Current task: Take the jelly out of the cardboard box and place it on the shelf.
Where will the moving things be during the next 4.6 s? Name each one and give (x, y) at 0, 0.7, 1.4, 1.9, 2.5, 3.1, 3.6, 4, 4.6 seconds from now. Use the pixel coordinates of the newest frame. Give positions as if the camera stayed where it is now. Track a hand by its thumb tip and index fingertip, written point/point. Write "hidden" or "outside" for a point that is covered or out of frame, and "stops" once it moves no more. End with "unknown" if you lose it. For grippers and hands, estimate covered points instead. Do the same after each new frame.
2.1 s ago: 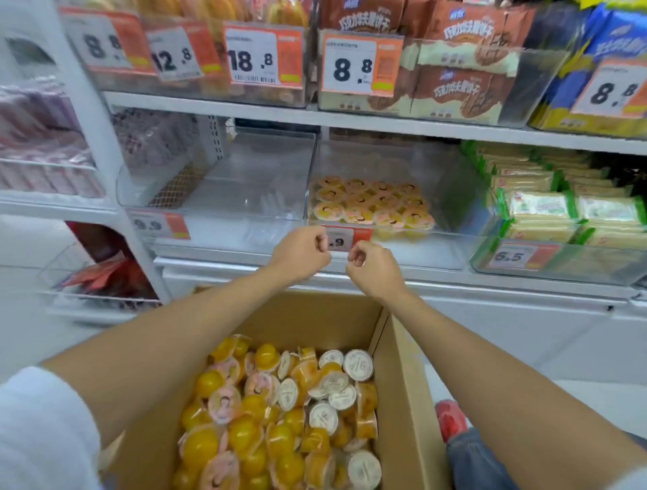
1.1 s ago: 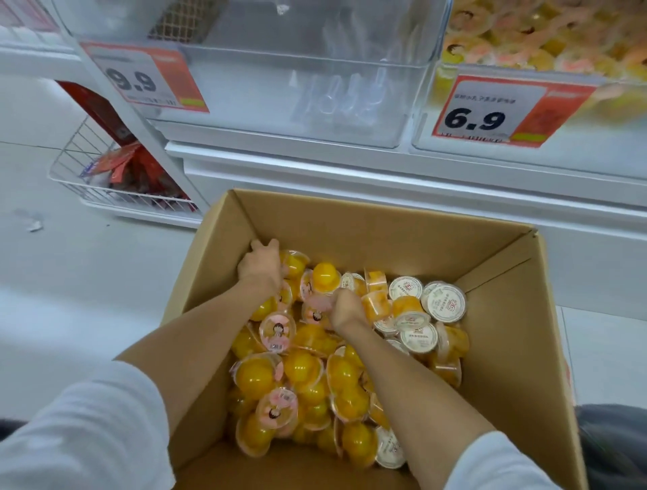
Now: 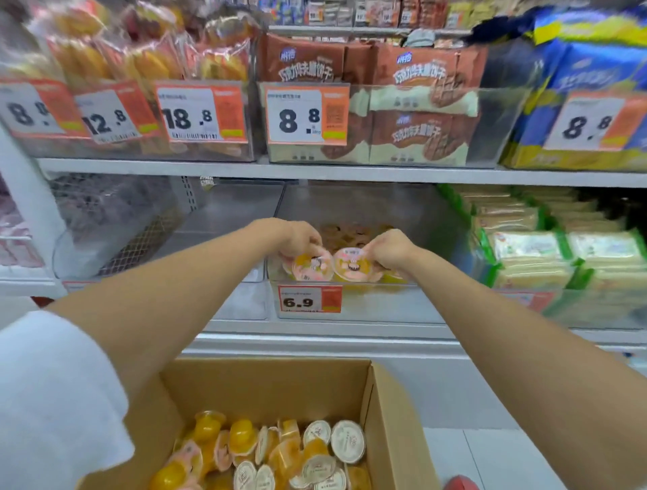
pink-lidded jelly cup: (311, 266) (292, 277) (307, 275) hidden hidden hidden hidden hidden hidden
pink-lidded jelly cup: (353, 265) (335, 277) (333, 274) hidden hidden hidden hidden hidden hidden
pink-lidded jelly cup: hidden hidden hidden hidden (198, 462) (256, 410) (374, 261) (368, 293) (367, 296)
pink-lidded jelly cup: hidden hidden hidden hidden hidden (289, 386) (409, 242) (405, 292) (404, 296)
left hand: (325, 253)/(318, 257) (311, 281)/(318, 252) (318, 258)/(312, 260) (221, 446)/(214, 449) (193, 460)/(191, 448) (253, 397)/(239, 400) (369, 247)/(359, 246) (365, 277)/(360, 276) (359, 268)/(356, 262)
right hand: (371, 262)/(366, 265) (336, 293)/(346, 288) (348, 258)/(346, 262) (292, 447)/(290, 447) outside/(221, 486) (280, 383)/(289, 367) (415, 242)/(415, 247) (411, 292)/(412, 293) (398, 280)/(417, 277)

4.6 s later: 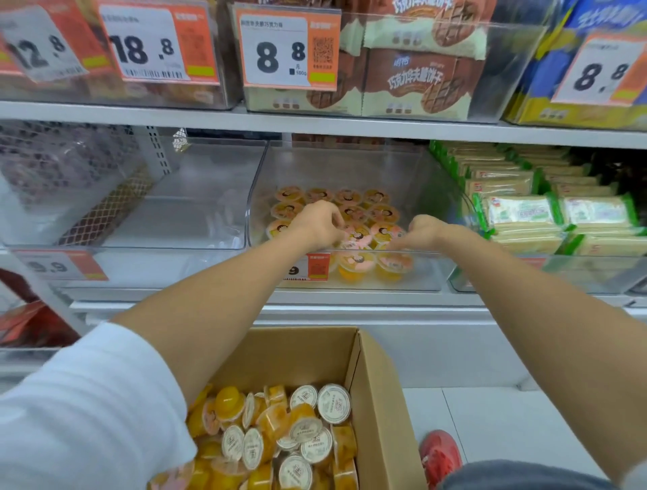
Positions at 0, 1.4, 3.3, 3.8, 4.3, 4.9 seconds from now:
white-lidded jelly cup: hidden (261, 400) (143, 197) stops
white-lidded jelly cup: hidden (290, 415) (171, 199) stops
left hand: (347, 236)/(344, 229) (264, 423)/(268, 397) (125, 204)/(137, 195) (138, 218)/(131, 215) (248, 399)/(248, 395) (271, 445)/(292, 415)
right hand: (388, 248)/(408, 245) (286, 413)/(290, 407) (179, 207)/(176, 201) (177, 217)/(174, 215) (314, 403)/(311, 387) (321, 452)/(318, 421)

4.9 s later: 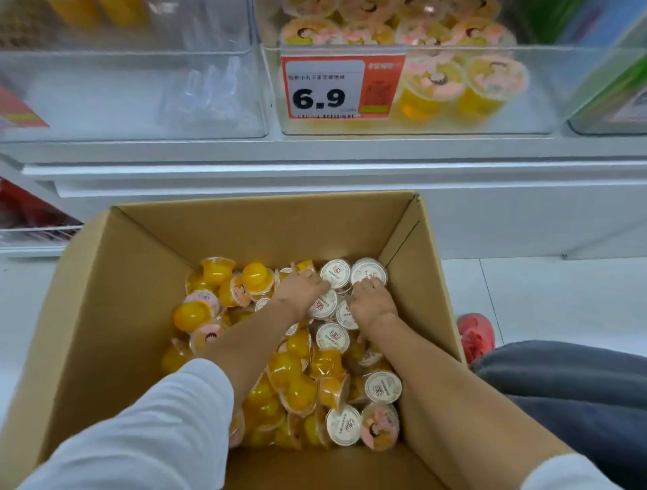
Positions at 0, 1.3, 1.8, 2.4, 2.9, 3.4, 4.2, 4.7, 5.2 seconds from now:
white-lidded jelly cup: (321, 303) (91, 21) (81, 30) (66, 27) (54, 26) (42, 24) stops
white-lidded jelly cup: (349, 313) (172, 5) outside outside outside stops
white-lidded jelly cup: (335, 274) (335, 274) (335, 274) (335, 274) (335, 274) (335, 274) (336, 277) (203, 158) outside
white-lidded jelly cup: (368, 274) (368, 274) (368, 274) (368, 274) (368, 274) (368, 274) (361, 276) (265, 174) outside
left hand: (305, 313)/(323, 287) (89, 42)/outside (85, 46)/(62, 18) (57, 36)/outside outside (278, 251)/(269, 253) (343, 290)/(329, 268) (214, 202)/(181, 130) (80, 3)/outside
right hand: (357, 319)/(352, 291) (153, 48)/outside outside (183, 23)/outside outside (348, 252)/(344, 239) (356, 287)/(366, 261) (251, 211)/(263, 125) (64, 6)/outside

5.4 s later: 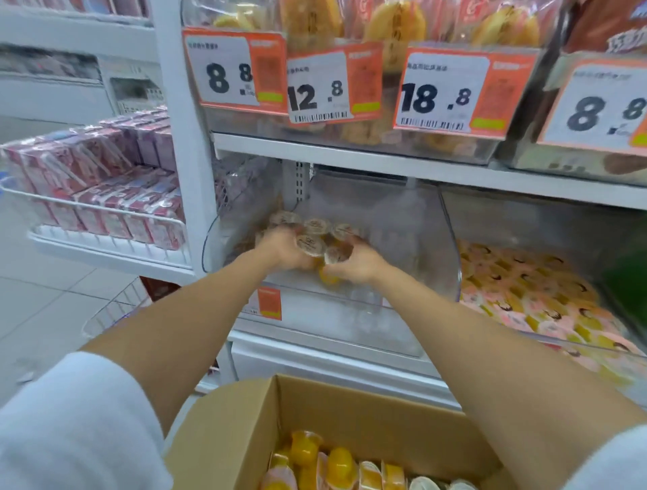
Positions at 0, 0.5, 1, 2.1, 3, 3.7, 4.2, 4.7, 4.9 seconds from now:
white-lidded jelly cup: hidden (392, 481) (392, 481) (391, 480) (388, 427) (296, 257) (276, 268) (268, 267) (268, 267)
white-lidded jelly cup: hidden hidden hidden outside (438, 444) (338, 267) (307, 271) (302, 270) (302, 270)
left hand: (323, 260)/(312, 239) (311, 264)/(297, 247) (310, 266)/(305, 249) (404, 484)/(374, 462) (394, 412)/(398, 415) (299, 265)/(309, 242) (274, 265)/(274, 257) (289, 251)/(291, 255) (337, 295)/(338, 299)
right hand: (325, 268)/(332, 248) (347, 261)/(346, 261) (357, 258)/(348, 252) outside (455, 425)/(444, 435) (347, 252)/(348, 264) (319, 280)/(320, 272) (350, 252)/(341, 246) (376, 310)/(375, 306)

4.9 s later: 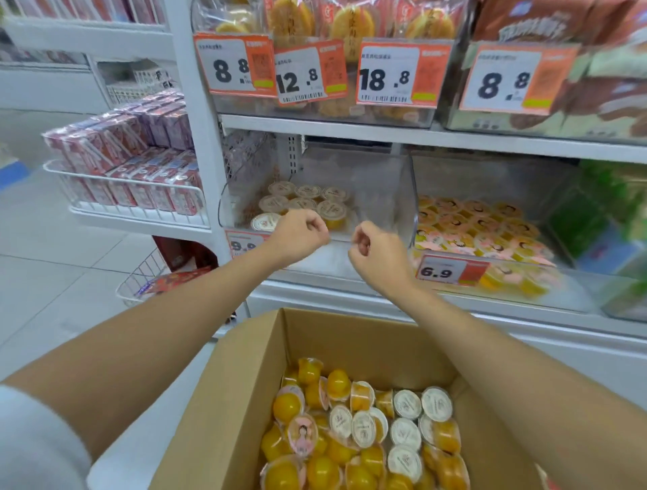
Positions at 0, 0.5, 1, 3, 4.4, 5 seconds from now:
white-lidded jelly cup: (361, 397) (361, 397) (367, 400) (285, 246) hidden hidden
white-lidded jelly cup: (364, 429) (364, 429) (375, 428) (328, 233) stops
left hand: (326, 238)/(327, 241) (352, 400)/(363, 386) (354, 394)/(373, 387) (285, 236)/(267, 236) (276, 243)/(275, 232) (336, 313)/(332, 310)
right hand: (356, 247)/(355, 244) (418, 423)/(416, 419) (379, 431)/(384, 422) (334, 241)/(338, 235) (335, 235)/(340, 229) (379, 302)/(374, 301)

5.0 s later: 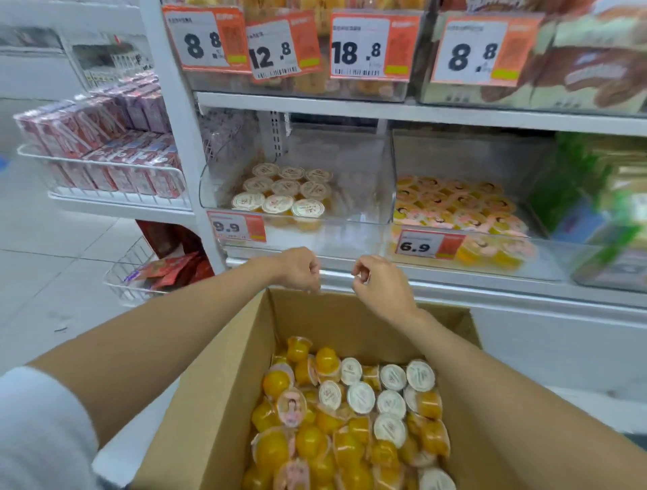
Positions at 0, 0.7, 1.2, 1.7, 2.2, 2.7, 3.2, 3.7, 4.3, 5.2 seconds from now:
white-lidded jelly cup: (350, 372) (355, 374) (355, 379) (355, 377) (362, 355) (321, 215) (273, 200) (279, 230) (278, 231) (262, 223)
white-lidded jelly cup: (421, 376) (417, 379) (404, 392) (405, 393) (398, 367) (356, 241) (305, 212) (312, 236) (309, 237) (295, 228)
left hand: (318, 290)/(315, 287) (360, 386)/(350, 361) (347, 375)/(359, 369) (342, 374)/(359, 369) (368, 346)/(351, 353) (328, 202)/(320, 223) (277, 186)/(268, 203) (285, 215)/(253, 223) (272, 222)/(268, 217) (344, 374)/(344, 380)
right hand: (360, 278)/(355, 277) (420, 381)/(428, 367) (410, 391)/(415, 380) (413, 391)/(416, 383) (402, 369)/(405, 352) (361, 242)/(357, 230) (310, 211)/(306, 217) (312, 229)/(316, 234) (306, 230)/(325, 225) (421, 384)/(412, 381)

